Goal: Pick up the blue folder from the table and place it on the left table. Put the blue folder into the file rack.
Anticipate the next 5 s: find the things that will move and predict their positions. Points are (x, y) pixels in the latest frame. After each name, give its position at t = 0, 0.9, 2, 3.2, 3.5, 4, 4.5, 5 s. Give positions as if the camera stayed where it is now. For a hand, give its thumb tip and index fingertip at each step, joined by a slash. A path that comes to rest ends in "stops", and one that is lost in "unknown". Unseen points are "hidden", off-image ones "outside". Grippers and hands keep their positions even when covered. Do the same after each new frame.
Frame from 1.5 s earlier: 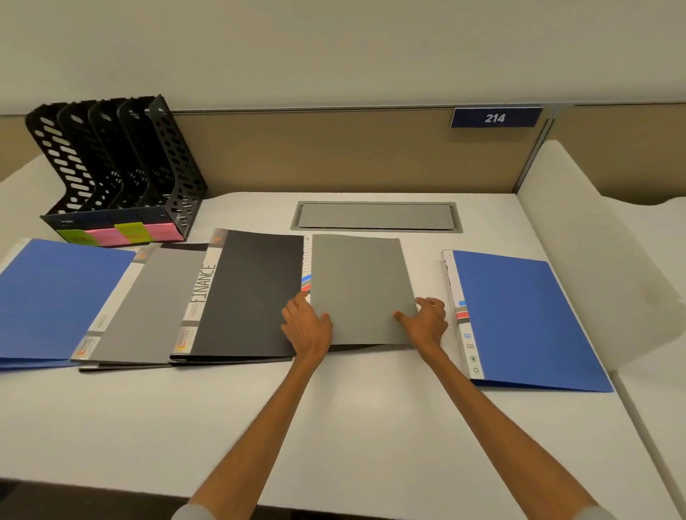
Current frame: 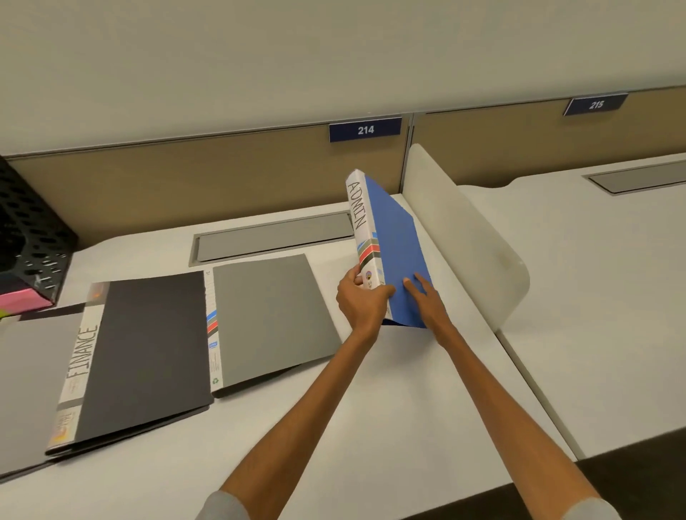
blue ADMIN binder: (391, 249) (280, 263) (296, 295) (322, 271) stops
left hand: (393, 284)/(363, 269) (243, 302)/(223, 292) (191, 358)/(175, 348) outside outside outside outside outside
right hand: (404, 281)/(415, 274) (313, 303)/(325, 302) (265, 333)/(284, 319) (54, 423)/(84, 397) (27, 391)/(54, 371) outside outside outside

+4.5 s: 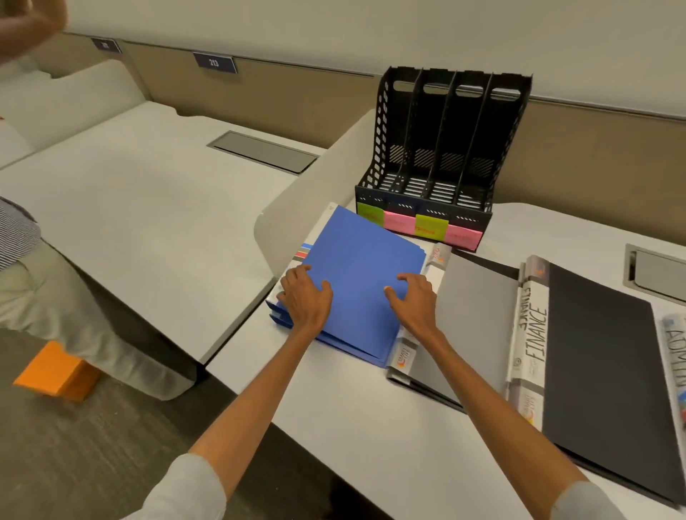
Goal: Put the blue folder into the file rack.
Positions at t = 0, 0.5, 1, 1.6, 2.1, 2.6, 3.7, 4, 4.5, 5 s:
blue HR binder: (357, 279) (349, 277) (355, 265) (362, 187) (407, 143) (393, 116) (393, 110) (393, 109) (385, 107) (400, 100)
left hand: (325, 283)/(309, 268) (311, 285)/(284, 293) (313, 262)/(306, 262) (336, 233)/(315, 210) (407, 240)/(368, 207) (402, 210)/(364, 176) (370, 188)/(357, 172) (374, 186)/(362, 178) (368, 184)/(357, 184) (368, 175)/(363, 170)
right hand: (388, 289)/(398, 279) (352, 298)/(372, 282) (354, 279)/(374, 268) (346, 186)/(380, 172) (371, 163)/(412, 124) (358, 136)/(395, 95) (362, 122)/(393, 91) (363, 123)/(393, 93) (352, 123)/(386, 86) (365, 116)/(403, 85)

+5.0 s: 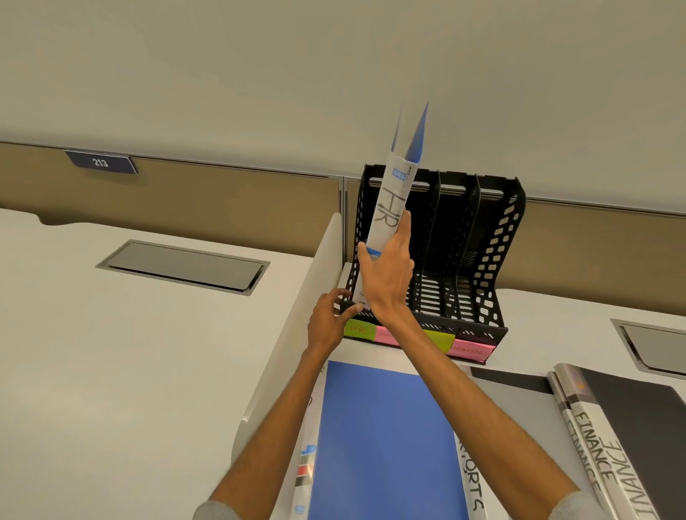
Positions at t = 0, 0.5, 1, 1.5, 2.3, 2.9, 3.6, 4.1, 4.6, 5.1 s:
blue HR binder: (388, 214) (377, 210) (381, 212) (384, 219) (365, 216) (361, 215) (355, 238) (353, 244) (363, 256) (363, 256)
left hand: (361, 303)/(350, 294) (368, 302)/(348, 300) (365, 299)/(348, 305) (372, 302)/(344, 292) (365, 294)/(342, 288) (365, 295)/(343, 290) (365, 303)/(344, 292) (361, 321)/(340, 299) (342, 360)/(324, 328) (348, 410)/(314, 374)
right hand: (360, 244)/(406, 208) (351, 242)/(394, 204) (351, 243)/(396, 202) (356, 258)/(397, 220) (360, 172)/(358, 152) (359, 164)/(345, 171) (344, 214)/(334, 217) (348, 218)/(343, 201) (363, 307)/(370, 264) (397, 403)/(400, 371)

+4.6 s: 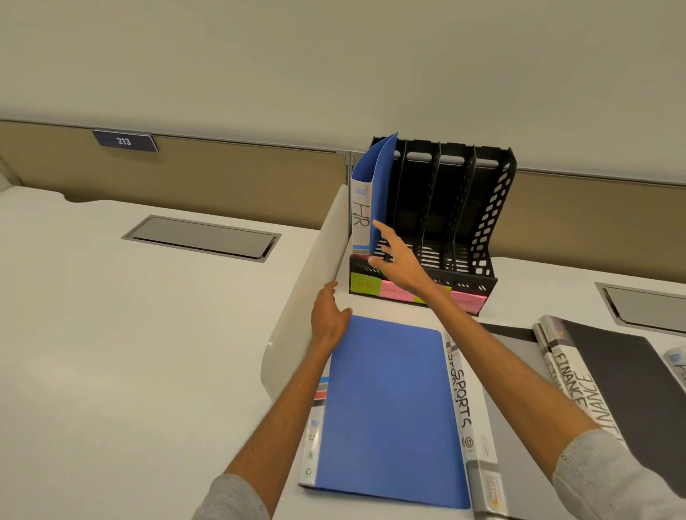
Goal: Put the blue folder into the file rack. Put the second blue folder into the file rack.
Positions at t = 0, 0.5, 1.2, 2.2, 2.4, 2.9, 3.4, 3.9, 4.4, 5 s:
blue HR binder: (384, 407) (384, 407) (389, 404) (400, 335) (402, 328) (414, 346) (416, 343) (411, 260) (394, 206) (382, 197)
left hand: (350, 309)/(333, 283) (356, 350)/(325, 322) (357, 357)/(331, 356) (400, 284)/(374, 273) (411, 279)/(382, 264) (421, 295)/(392, 272) (436, 296)/(400, 265) (415, 342)/(393, 317) (407, 273)/(379, 253) (397, 251)/(367, 223)
right hand: (369, 259)/(375, 222) (398, 344)/(401, 319) (397, 374)/(401, 345) (411, 252)/(421, 236) (406, 235)/(411, 213) (400, 242)/(400, 230) (414, 207)/(417, 235) (435, 131)/(419, 170) (403, 84)/(387, 95) (385, 114)/(375, 121)

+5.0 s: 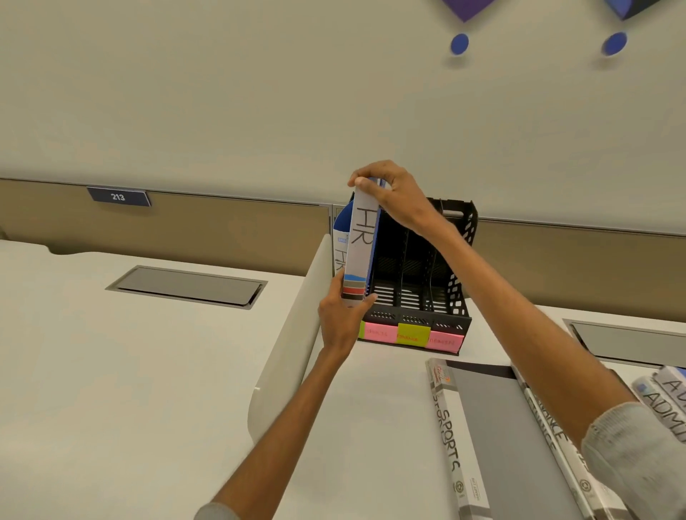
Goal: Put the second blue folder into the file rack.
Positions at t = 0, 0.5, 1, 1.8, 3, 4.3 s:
left hand: (377, 293)/(349, 268) (377, 301)/(347, 274) (373, 316)/(344, 294) (371, 303)/(336, 287) (365, 295)/(336, 290) (367, 295)/(332, 283)
right hand: (360, 178)/(351, 182) (352, 198)/(343, 189) (351, 205)/(352, 191) (351, 184)/(354, 177) (348, 181)/(352, 176) (345, 182)/(353, 181)

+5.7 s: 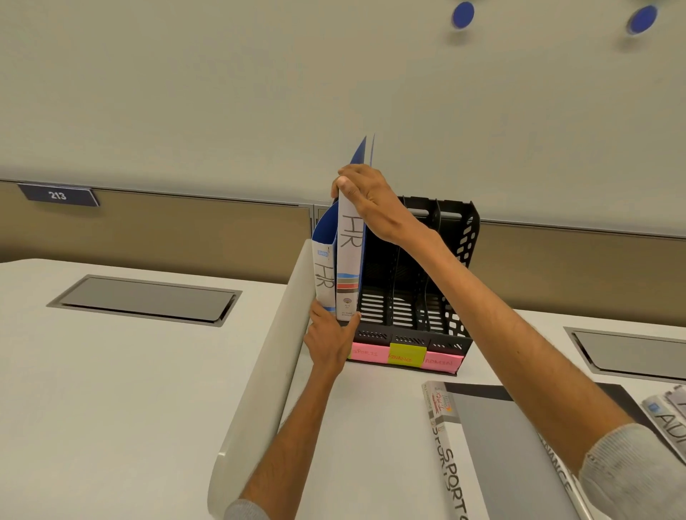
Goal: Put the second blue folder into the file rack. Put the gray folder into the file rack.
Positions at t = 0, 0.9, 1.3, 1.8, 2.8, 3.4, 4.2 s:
blue HR binder: (350, 241) (347, 245) (349, 266) stops
gray SPORTS folder: (502, 456) (502, 456) (502, 456) (502, 456) (502, 456) (479, 476) (484, 381)
left hand: (357, 314)/(319, 305) (359, 321)/(319, 306) (366, 325)/(319, 308) (367, 336)/(316, 308) (421, 414)/(405, 400) (499, 505)/(456, 477) (612, 439)/(580, 381)
right hand: (342, 185)/(334, 203) (328, 178)/(325, 199) (341, 236)/(335, 247) (343, 235)/(331, 234) (485, 402)/(489, 382) (535, 496)/(531, 461) (594, 318)/(575, 283)

